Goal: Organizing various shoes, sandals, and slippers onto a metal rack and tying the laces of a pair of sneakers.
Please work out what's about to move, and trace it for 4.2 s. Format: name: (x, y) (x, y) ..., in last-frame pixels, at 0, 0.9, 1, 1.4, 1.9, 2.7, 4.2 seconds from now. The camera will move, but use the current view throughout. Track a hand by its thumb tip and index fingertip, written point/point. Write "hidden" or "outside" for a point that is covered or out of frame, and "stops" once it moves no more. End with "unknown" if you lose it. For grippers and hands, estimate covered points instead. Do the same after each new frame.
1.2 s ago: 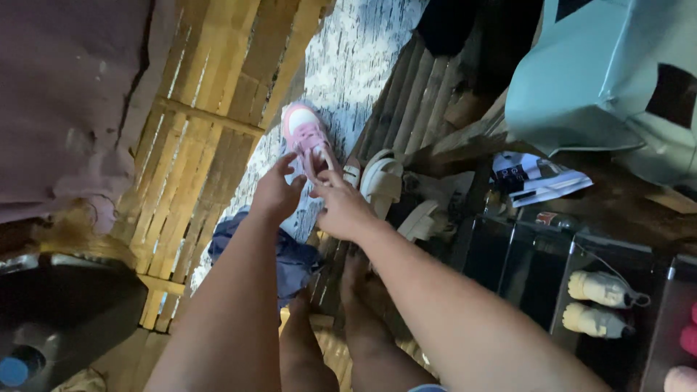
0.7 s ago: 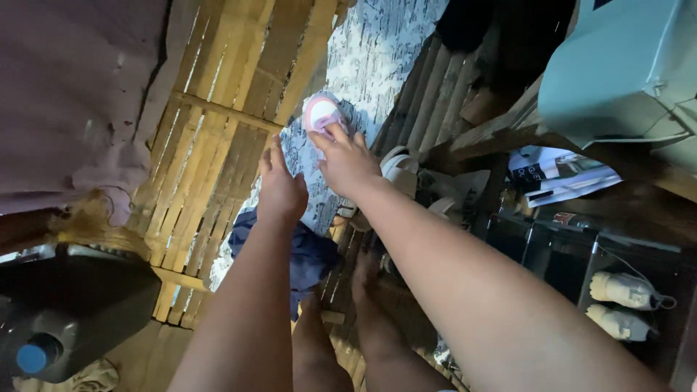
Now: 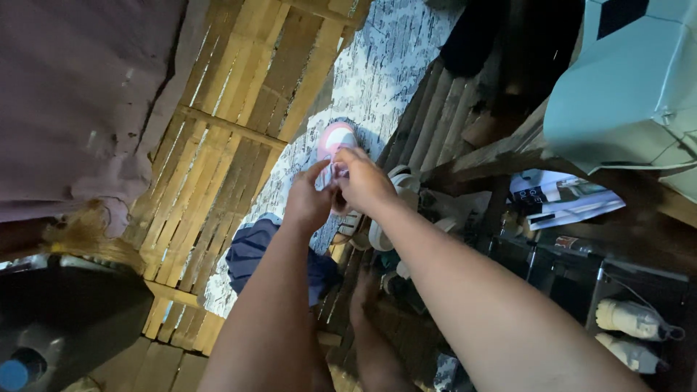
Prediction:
pink and white sneaker: (340, 161) (330, 158) (331, 160) (334, 160) (331, 159) (327, 168) (323, 167)
left hand: (336, 188)/(326, 165) (314, 157)/(311, 164) (320, 158)/(315, 165) (319, 165)/(321, 163) (323, 159)/(317, 162) (316, 163)/(307, 167) (301, 167)/(301, 174)
right hand: (340, 180)/(336, 161) (338, 165)/(326, 146) (333, 169)/(327, 152) (326, 168)/(326, 152) (330, 164)/(326, 153) (328, 179)/(326, 169) (326, 177)/(325, 164)

